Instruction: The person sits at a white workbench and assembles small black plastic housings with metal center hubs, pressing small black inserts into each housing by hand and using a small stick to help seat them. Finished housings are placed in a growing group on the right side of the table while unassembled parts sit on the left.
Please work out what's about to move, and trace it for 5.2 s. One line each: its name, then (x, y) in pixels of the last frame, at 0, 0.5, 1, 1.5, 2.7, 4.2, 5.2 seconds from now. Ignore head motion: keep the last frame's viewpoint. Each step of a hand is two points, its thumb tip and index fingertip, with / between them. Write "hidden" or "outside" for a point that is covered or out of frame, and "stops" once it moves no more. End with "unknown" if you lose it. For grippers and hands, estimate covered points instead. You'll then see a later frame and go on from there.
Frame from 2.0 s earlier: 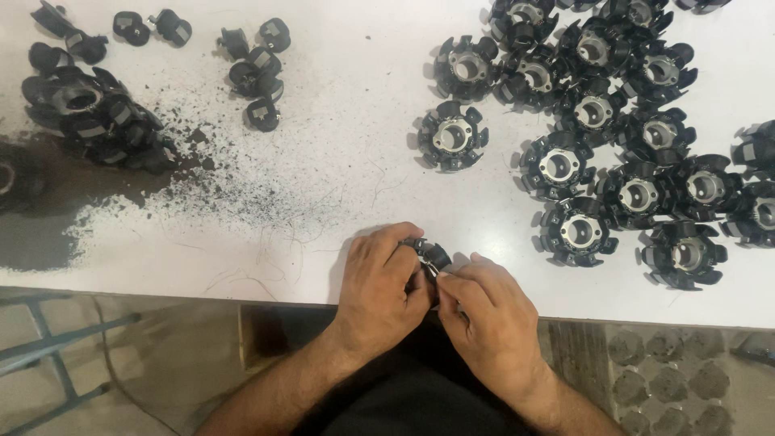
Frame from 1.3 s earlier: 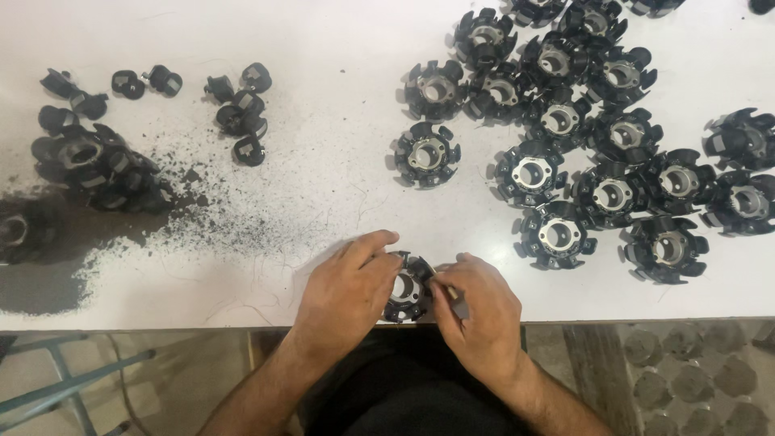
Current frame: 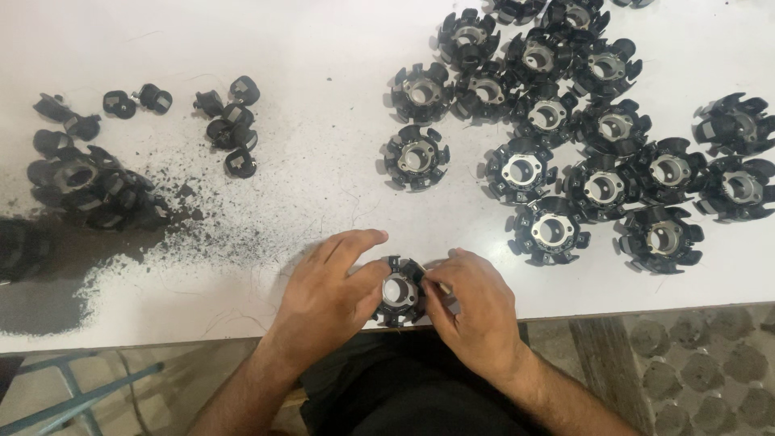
small blade tool with pale handle: (441, 288) (425, 296) (422, 299) (456, 274) (431, 277) (431, 313) (430, 312)
black housing with metal hub: (397, 291) (407, 294) (406, 293) (428, 272) (481, 216) stops
black housing with metal hub: (76, 177) (76, 177) (76, 177) (76, 177) (140, 250) (391, 294) (393, 292)
left hand: (380, 286)/(385, 273) (391, 286)/(390, 273) (387, 296)/(388, 283) (390, 299)/(389, 279) (194, 276)/(88, 219) (396, 304)/(390, 287) (397, 300)/(393, 289)
right hand: (426, 284)/(429, 274) (421, 305)/(427, 293) (418, 305)/(424, 298) (444, 264)/(447, 258) (442, 285)/(443, 276) (423, 315)/(428, 302) (420, 310)/(423, 298)

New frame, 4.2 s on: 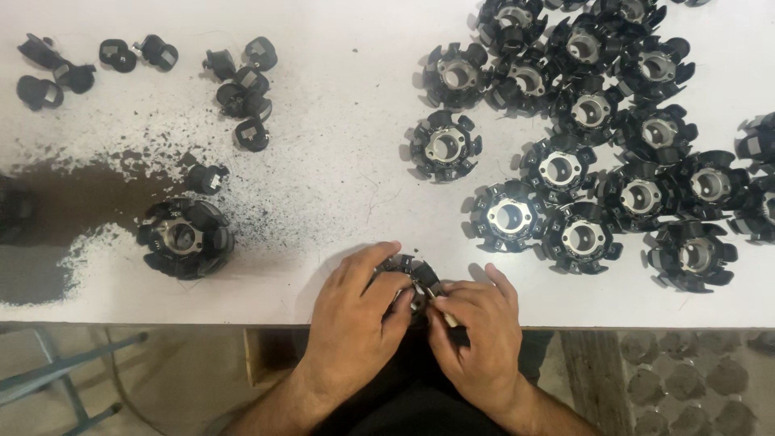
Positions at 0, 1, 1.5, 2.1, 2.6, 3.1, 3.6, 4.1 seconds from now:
small blade tool with pale handle: (443, 310) (443, 310) (458, 302) (444, 293) (439, 290) (427, 297) (421, 293) hidden
black housing with metal hub: (404, 288) (407, 286) (407, 291) (403, 288) (403, 290) (406, 290) (405, 289) (427, 271)
left hand: (407, 298)/(402, 280) (408, 293)/(405, 282) (401, 292)/(395, 259) (394, 280)/(392, 267) (392, 287)/(391, 277) (392, 272)/(391, 262) (387, 280)/(385, 271) (360, 285)/(356, 274)
right hand: (433, 311)/(442, 299) (432, 307)/(438, 295) (446, 302)/(454, 291) (430, 290)/(438, 278) (428, 288)/(434, 276) (419, 300)/(427, 287) (417, 300)/(423, 292) (445, 270)/(447, 260)

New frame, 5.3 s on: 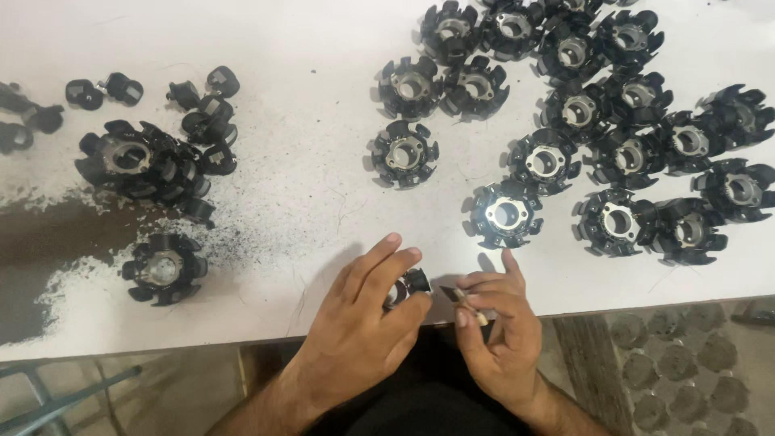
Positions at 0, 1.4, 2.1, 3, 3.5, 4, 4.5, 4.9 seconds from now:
small blade tool with pale handle: (465, 304) (429, 308) (438, 307) (434, 287) (435, 288) (419, 306) (428, 312) (412, 297)
left hand: (415, 316)/(421, 294) (405, 293)/(399, 288) (404, 288)/(398, 287) (399, 286)/(389, 268) (380, 288)/(382, 276) (389, 289)/(388, 274) (386, 301)/(383, 286) (393, 305)/(389, 288)
right hand: (461, 309)/(473, 296) (422, 307)/(426, 293) (429, 303)/(432, 293) (428, 288)/(434, 279) (424, 290)/(427, 279) (415, 310)/(423, 301) (420, 313)/(424, 304) (413, 313)/(417, 302)

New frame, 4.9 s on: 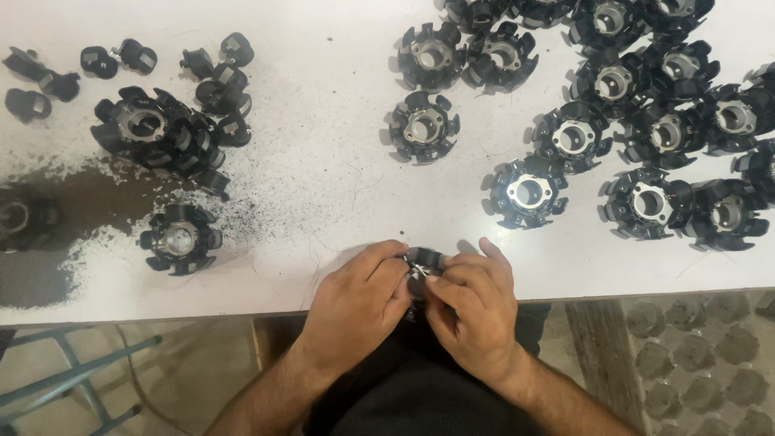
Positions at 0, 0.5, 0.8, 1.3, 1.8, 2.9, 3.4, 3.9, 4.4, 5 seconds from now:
small blade tool with pale handle: (426, 277) (524, 211) (588, 169) (491, 274) (449, 295) (454, 293) (459, 292) (466, 274) (451, 270) (451, 276)
black housing with metal hub: (418, 277) (494, 220) (565, 180) (571, 188) stops
black housing with metal hub: (179, 239) (179, 239) (185, 232) (415, 278) (418, 270) (421, 270) (427, 266) (417, 270) (412, 271) (413, 276)
left hand: (407, 284)/(403, 267) (152, 231)/(83, 205) (235, 245)/(145, 180) (427, 320)/(435, 246) (417, 281)/(411, 262) (416, 274)/(414, 265) (419, 274)/(415, 273) (417, 271)/(409, 245) (403, 263)/(403, 247) (403, 263)/(403, 247)
right hand: (427, 293)/(432, 282) (515, 216)/(528, 207) (580, 176)/(596, 178) (493, 284)/(506, 276) (440, 292)/(448, 278) (444, 290)/(448, 278) (448, 289)/(450, 279) (459, 274)/(468, 264) (440, 269)/(449, 257) (438, 278)/(445, 262)

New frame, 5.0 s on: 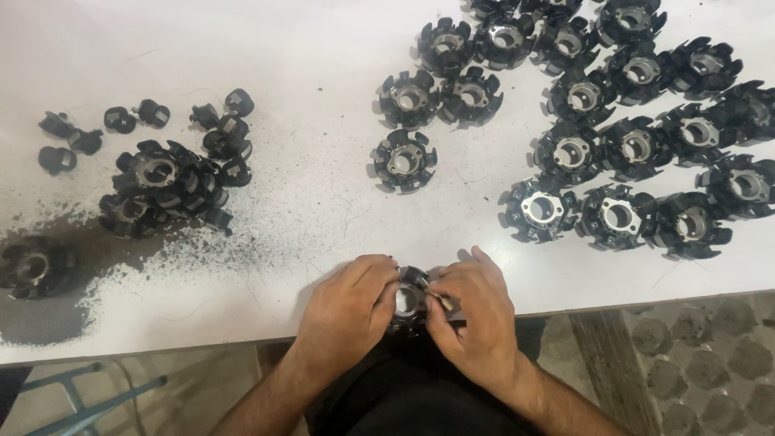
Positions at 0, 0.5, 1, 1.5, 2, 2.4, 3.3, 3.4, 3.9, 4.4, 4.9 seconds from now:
small blade tool with pale handle: (441, 298) (431, 306) (439, 312) (424, 289) (539, 231) (513, 239) (275, 304) (284, 383) (501, 269) (449, 293) (434, 302)
black housing with metal hub: (406, 300) (411, 303) (413, 303) (418, 298) (469, 143) stops
black housing with metal hub: (131, 211) (131, 211) (131, 211) (131, 211) (131, 211) (130, 216) (128, 359) (116, 355) (395, 282) (403, 290) (402, 287)
left hand: (396, 288)/(395, 273) (398, 294)/(394, 285) (393, 301)/(388, 292) (402, 310)/(399, 298) (109, 322)/(56, 320) (188, 239)/(110, 171) (203, 362)/(107, 292) (172, 373)/(35, 313) (435, 306)/(378, 234) (399, 294)/(396, 278) (401, 292)/(396, 278)
right hand: (430, 301)/(434, 285) (423, 311)/(428, 298) (427, 312)/(432, 302) (430, 304)/(430, 294) (543, 243)/(558, 234) (516, 247)/(528, 239) (285, 309)/(273, 305) (289, 381)/(282, 375) (507, 281)/(516, 266) (447, 300)/(452, 287) (428, 305)/(430, 291)

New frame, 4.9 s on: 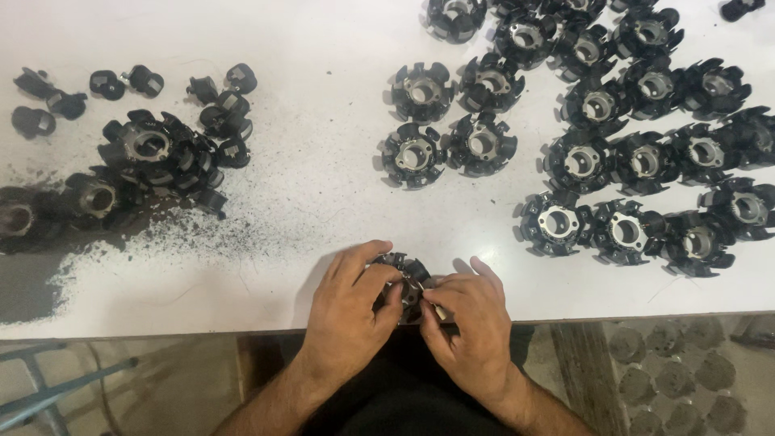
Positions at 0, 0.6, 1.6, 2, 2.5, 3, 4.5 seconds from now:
small blade tool with pale handle: (432, 303) (433, 306) (432, 302) (447, 289) (435, 289) (419, 293) (535, 203)
black housing with metal hub: (402, 286) (402, 287) (402, 282) (398, 289) (397, 289) (402, 294) (512, 205)
black housing with metal hub: (148, 144) (148, 144) (148, 144) (148, 144) (148, 144) (148, 144) (176, 148)
left hand: (398, 290)/(395, 275) (405, 302)/(402, 286) (402, 286)/(401, 277) (395, 289)/(381, 269) (390, 295)/(392, 275) (390, 286)/(388, 271) (221, 176)/(125, 127)
right hand: (425, 305)/(430, 291) (426, 305)/(431, 292) (424, 301)/(426, 292) (438, 286)/(443, 278) (426, 285)/(430, 277) (416, 305)/(422, 293) (526, 204)/(537, 197)

